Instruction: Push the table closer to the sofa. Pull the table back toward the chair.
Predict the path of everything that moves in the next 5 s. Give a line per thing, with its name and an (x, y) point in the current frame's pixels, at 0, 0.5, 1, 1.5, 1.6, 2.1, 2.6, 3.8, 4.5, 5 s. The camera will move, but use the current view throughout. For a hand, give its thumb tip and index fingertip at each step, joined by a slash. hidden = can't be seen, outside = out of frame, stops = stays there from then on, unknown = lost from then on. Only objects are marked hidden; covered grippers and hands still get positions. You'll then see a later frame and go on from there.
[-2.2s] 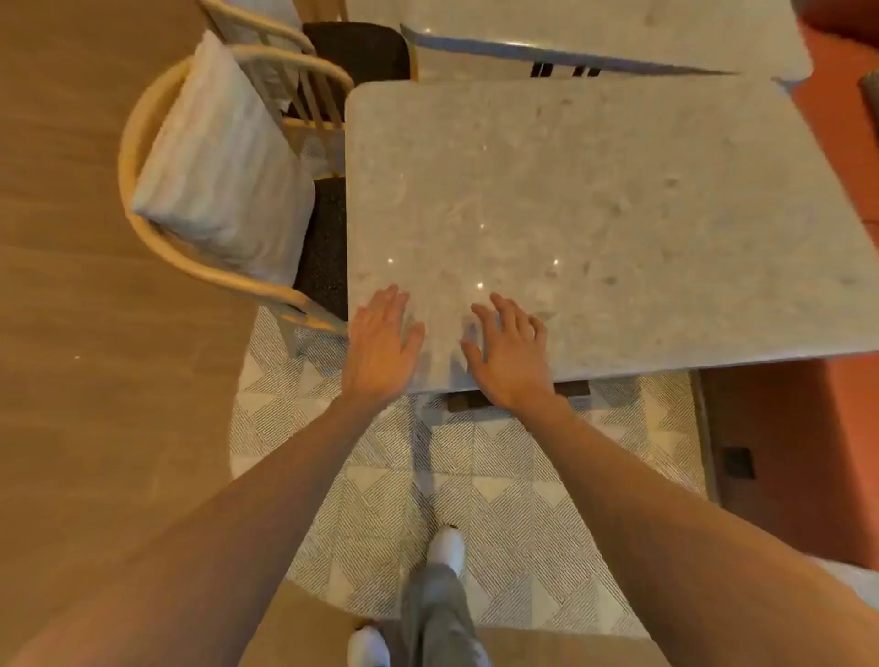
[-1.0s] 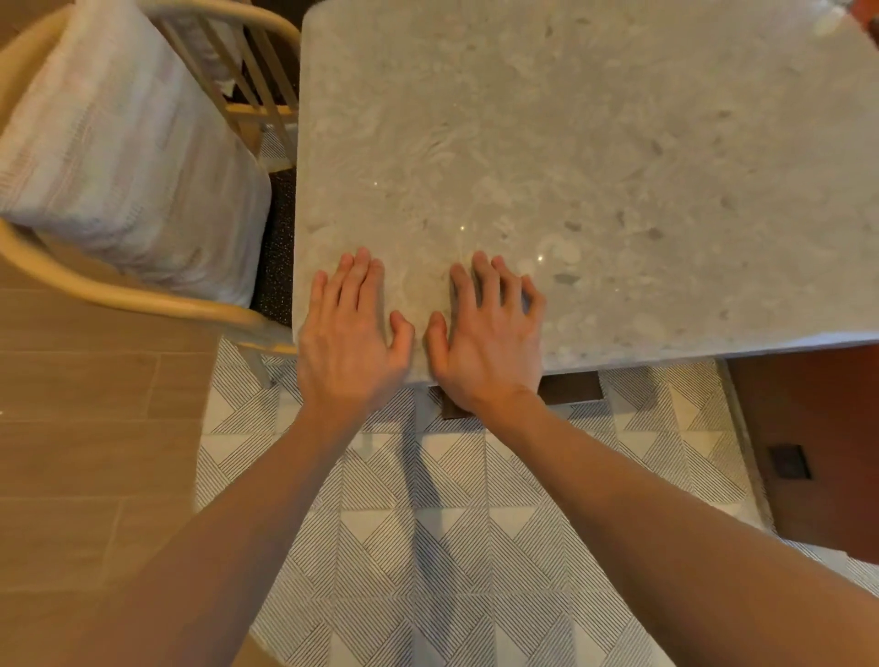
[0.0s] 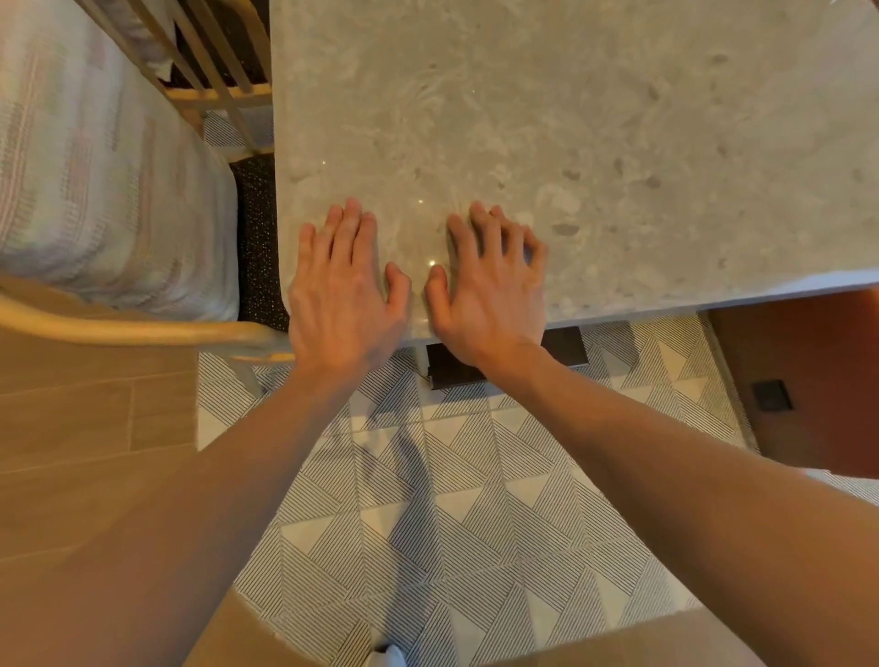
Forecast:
grey marble-top table: (604, 117) (601, 116) (586, 128) (586, 128) (586, 128) (586, 128) (586, 128) (606, 165) (652, 143) (657, 138)
left hand: (390, 259)/(359, 212) (380, 251)/(353, 205) (756, 56)/(726, 84) outside outside outside outside outside outside outside
right hand: (436, 268)/(459, 221) (428, 256)/(450, 215) (743, 93)/(690, 99) outside outside outside outside outside outside outside

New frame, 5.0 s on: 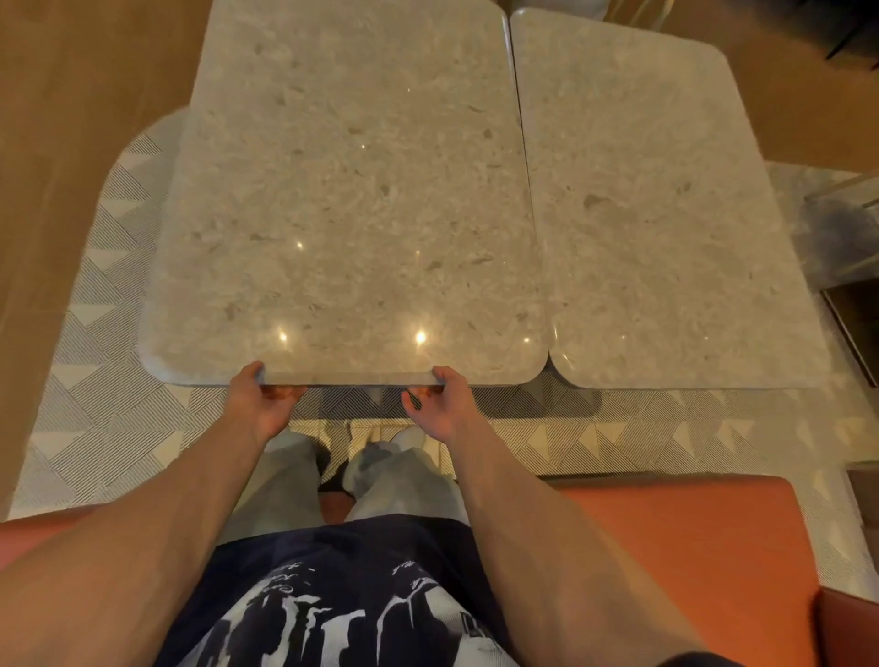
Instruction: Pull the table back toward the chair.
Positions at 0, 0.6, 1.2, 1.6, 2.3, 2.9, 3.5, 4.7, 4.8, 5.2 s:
grey marble-top table: (352, 172) (387, 162) (387, 162) (387, 162) (387, 162) (387, 162) hidden hidden hidden hidden
left hand: (271, 363)/(286, 360) (128, 94)/(157, 104) outside outside outside outside outside outside outside outside
right hand: (426, 377)/(422, 377) (243, 81)/(229, 91) outside outside outside outside outside outside outside outside

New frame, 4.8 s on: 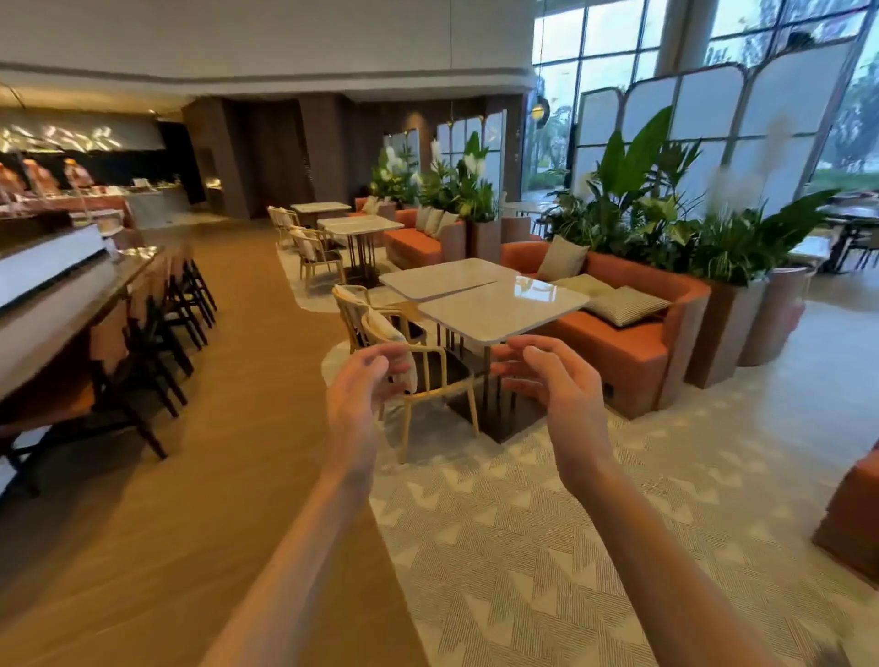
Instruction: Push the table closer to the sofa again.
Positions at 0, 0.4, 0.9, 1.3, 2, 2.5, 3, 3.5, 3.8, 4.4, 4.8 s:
left hand: (380, 357)/(412, 347) (441, 268)/(457, 268) (523, 245)/(532, 245) (525, 258)/(533, 255) (487, 297)/(489, 300) (493, 325)/(481, 325) stops
right hand: (532, 350)/(506, 345) (523, 286)/(511, 282) (576, 251)/(568, 249) (567, 255)/(561, 256) (518, 287)/(516, 291) (501, 321)/(497, 318) stops

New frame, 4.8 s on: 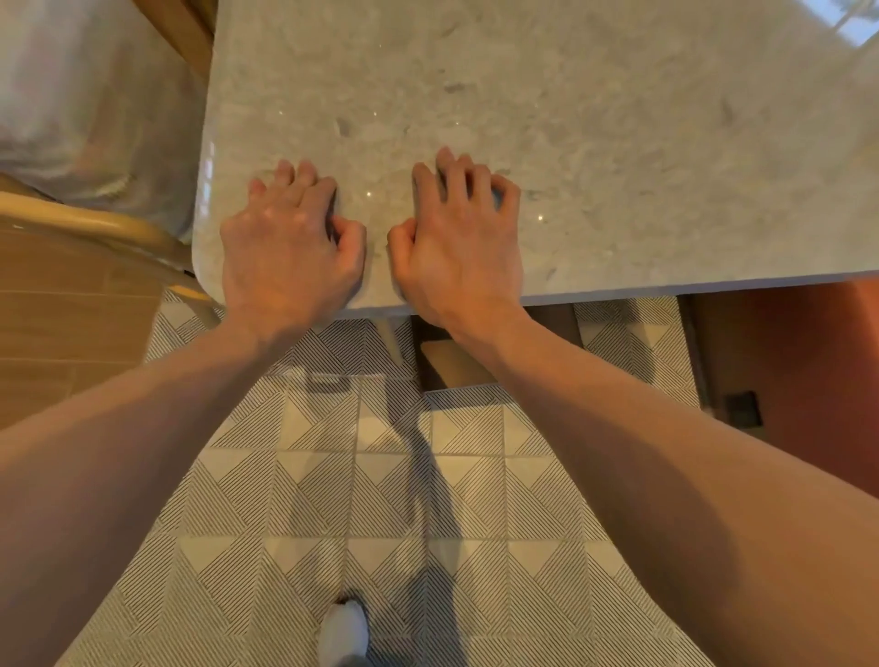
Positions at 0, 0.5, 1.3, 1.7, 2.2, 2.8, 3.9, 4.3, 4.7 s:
grey marble-top table: (543, 96) (515, 95) (548, 76) (676, 18) (842, 28) outside outside outside outside
left hand: (338, 212)/(325, 199) (319, 175)/(305, 175) (315, 171)/(292, 156) (643, 152)/(631, 110) outside outside outside outside outside
right hand: (412, 219)/(430, 175) (387, 190)/(411, 154) (391, 185)/(405, 145) (765, 171)/(758, 152) outside outside outside stops

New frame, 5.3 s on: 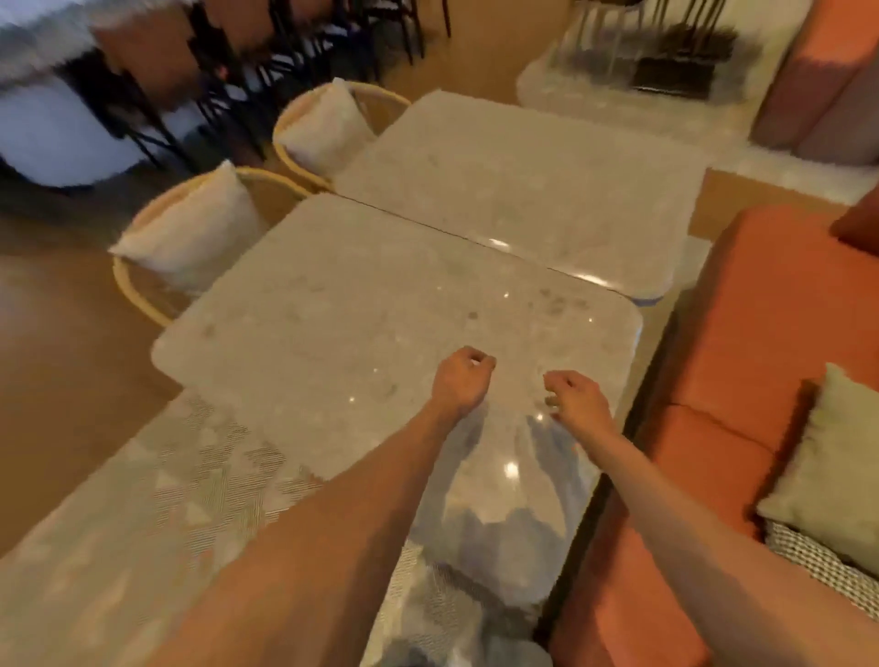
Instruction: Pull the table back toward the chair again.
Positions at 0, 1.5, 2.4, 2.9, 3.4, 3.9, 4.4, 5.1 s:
grey marble-top table: (398, 351) (429, 345) (440, 353) (431, 356) (413, 355) (412, 344) stops
left hand: (488, 360)/(488, 368) (568, 499)/(590, 496) (575, 481)/(564, 474) (574, 485)/(566, 478) (564, 498)/(588, 501) (432, 409)/(441, 408) (149, 480)/(165, 478) outside
right hand: (542, 375)/(538, 381) (612, 370)/(616, 395) (621, 384)/(617, 390) (628, 386)/(625, 389) (629, 373)/(636, 392) (473, 359)/(472, 368) (234, 451)/(226, 457) outside

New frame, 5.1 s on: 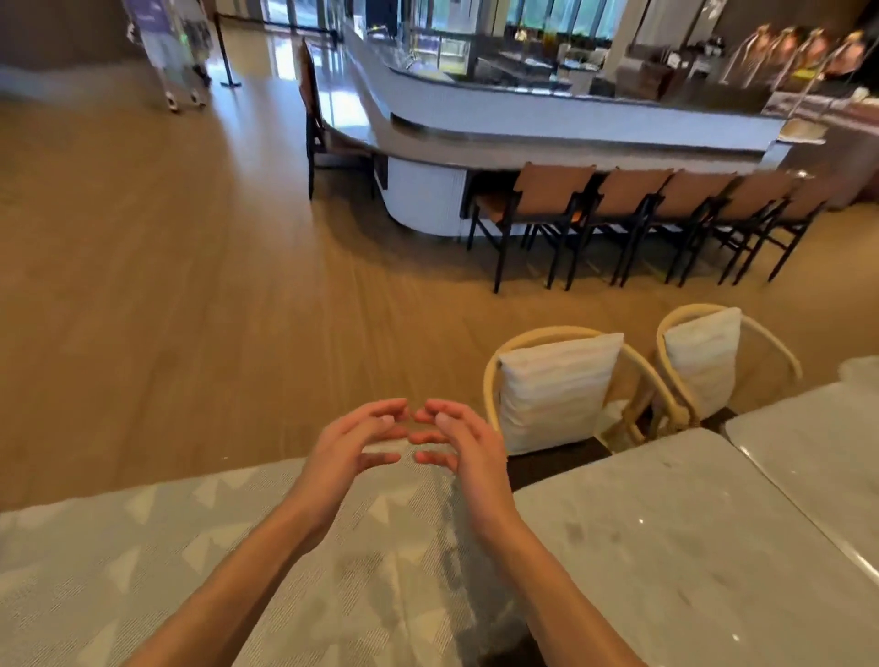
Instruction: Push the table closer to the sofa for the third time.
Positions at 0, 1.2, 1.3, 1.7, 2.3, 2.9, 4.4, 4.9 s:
left hand: (388, 421)/(409, 406) (553, 149)/(564, 151) (569, 145)/(579, 148) (634, 153)/(641, 158) (812, 172)/(820, 173) outside outside outside
right hand: (439, 419)/(425, 410) (558, 158)/(557, 150) (572, 156)/(571, 147) (636, 164)/(640, 155) (812, 180)/(820, 175) outside outside outside

